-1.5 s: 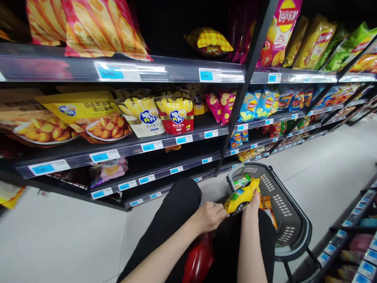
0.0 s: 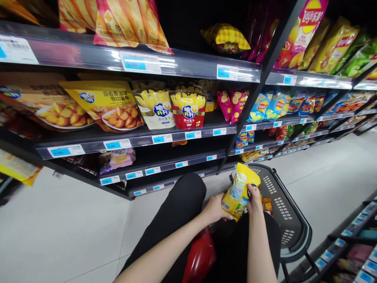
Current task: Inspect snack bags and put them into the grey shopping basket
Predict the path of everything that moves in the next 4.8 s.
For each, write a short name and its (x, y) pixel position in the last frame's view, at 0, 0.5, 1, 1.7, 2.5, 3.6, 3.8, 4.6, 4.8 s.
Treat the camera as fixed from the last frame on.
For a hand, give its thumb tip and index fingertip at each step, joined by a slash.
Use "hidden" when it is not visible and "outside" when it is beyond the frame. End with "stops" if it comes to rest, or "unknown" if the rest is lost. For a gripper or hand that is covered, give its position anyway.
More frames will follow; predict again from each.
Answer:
yellow snack bag with black label: (240, 193) (240, 193) (239, 197) (241, 193) (236, 190) (227, 197) (227, 199) (229, 218) (229, 217)
left hand: (233, 220)/(230, 202) (230, 217)/(230, 202) (233, 221)/(233, 206) (233, 217)/(233, 203) (235, 209)/(232, 194) (232, 198)/(230, 191) (232, 200)/(229, 192) (234, 222)/(235, 203) (235, 220)/(235, 201)
right hand: (247, 184)/(247, 178) (251, 181)/(249, 178) (250, 180)/(248, 180) (254, 182)/(251, 176) (241, 184)/(241, 178) (233, 187)/(234, 181) (235, 185)/(234, 183) (237, 194)/(240, 196) (238, 190)/(242, 194)

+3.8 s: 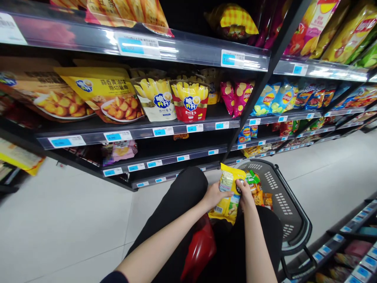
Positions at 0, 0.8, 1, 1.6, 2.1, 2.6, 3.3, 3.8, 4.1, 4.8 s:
yellow snack bag with black label: (229, 193) (230, 211) (230, 210) (234, 209) (240, 204) (244, 190) (235, 189) (243, 196) (240, 203) (231, 187)
left hand: (233, 194)/(230, 186) (235, 216)/(236, 197) (235, 214)/(236, 195) (225, 230)/(234, 201) (225, 218)/(234, 194) (229, 188)/(232, 185) (214, 174)/(216, 179) (225, 178)/(235, 197) (229, 204)/(235, 203) (234, 202)/(230, 186)
right hand: (236, 180)/(235, 178) (238, 188)/(242, 190) (239, 185)/(243, 188) (244, 180)/(244, 187) (256, 180)/(253, 184) (271, 179)/(261, 179) (256, 179)/(252, 182) (270, 184)/(262, 184) (266, 189)/(263, 188) (234, 179)/(238, 174)

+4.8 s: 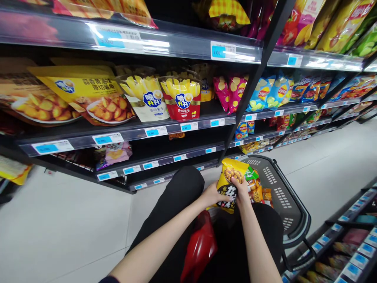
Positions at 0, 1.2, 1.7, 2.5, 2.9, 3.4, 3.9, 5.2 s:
yellow snack bag with black label: (229, 185) (232, 190) (232, 190) (234, 181) (226, 188) (229, 181) (228, 193) hidden
left hand: (231, 200)/(227, 184) (231, 208)/(227, 190) (231, 210)/(229, 194) (231, 211)/(227, 178) (228, 190)/(228, 179) (227, 181)/(229, 182) (231, 196)/(230, 191) unknown

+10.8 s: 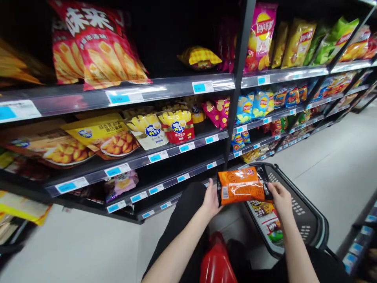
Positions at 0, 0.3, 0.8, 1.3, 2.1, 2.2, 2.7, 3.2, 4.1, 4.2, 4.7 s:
orange snack bag with black end: (243, 186) (242, 181) (235, 187) (234, 185) (247, 186) (248, 187) (252, 185) (251, 193) (244, 194) (242, 195) (239, 194)
right hand: (266, 183)/(266, 189) (267, 184)/(267, 188) (261, 186)/(260, 192) (261, 182)/(259, 189) (270, 184)/(269, 180) (270, 184)/(268, 182) (276, 191)/(273, 185) (274, 183)/(274, 191) (272, 183)/(272, 194) (270, 182)/(268, 192) (264, 181)/(258, 186)

